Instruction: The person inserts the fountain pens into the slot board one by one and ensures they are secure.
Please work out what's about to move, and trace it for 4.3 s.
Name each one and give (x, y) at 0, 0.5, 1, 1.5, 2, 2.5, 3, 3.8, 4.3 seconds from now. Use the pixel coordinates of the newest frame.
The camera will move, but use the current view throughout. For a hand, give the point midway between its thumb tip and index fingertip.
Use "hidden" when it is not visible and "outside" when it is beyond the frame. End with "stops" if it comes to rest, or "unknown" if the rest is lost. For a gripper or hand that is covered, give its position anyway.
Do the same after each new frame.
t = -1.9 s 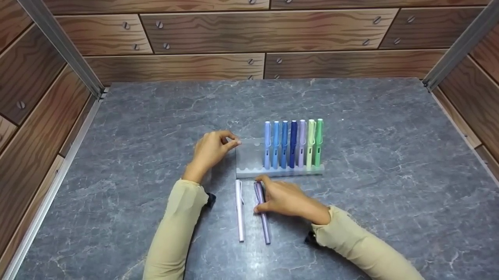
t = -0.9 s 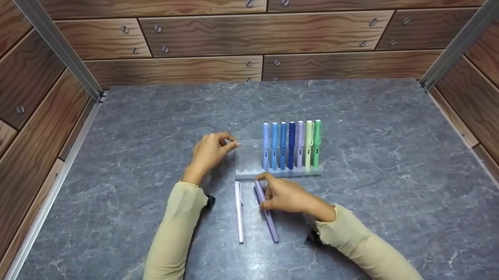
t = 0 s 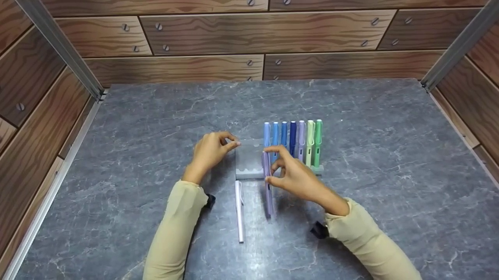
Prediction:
dark purple fountain pen: (268, 184) (269, 166) (266, 154) (264, 148) (263, 148) (263, 150) (260, 150) (258, 146) (258, 146)
right hand: (272, 168) (276, 152) (275, 148) (273, 142) (272, 142) (271, 144) (268, 145) (267, 145) (262, 157)

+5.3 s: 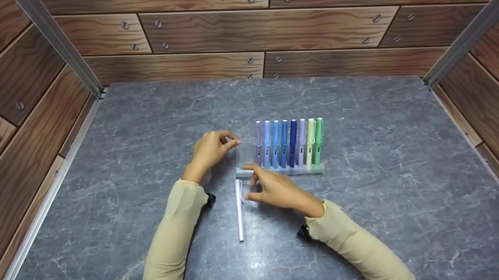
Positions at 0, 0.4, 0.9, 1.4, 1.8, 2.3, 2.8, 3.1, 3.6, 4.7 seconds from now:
pale lilac fountain pen: (239, 210) (239, 210) (239, 210) (239, 213) (239, 213) (245, 209) (247, 203) (248, 197) (249, 184) (252, 157)
right hand: (251, 185) (248, 192) (247, 194) (247, 196) (248, 195) (249, 192) (252, 186) (255, 181) (258, 170) (262, 147)

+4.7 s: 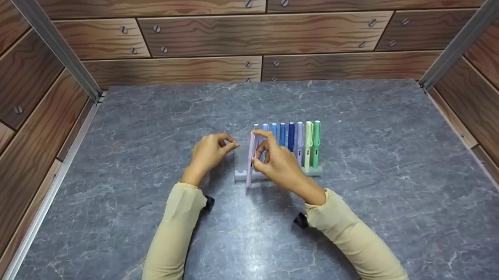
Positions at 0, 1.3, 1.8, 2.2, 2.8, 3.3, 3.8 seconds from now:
pale lilac fountain pen: (250, 159) (250, 150) stops
right hand: (261, 149) (258, 143) (258, 143) (257, 143) (260, 141) (266, 139) (291, 127)

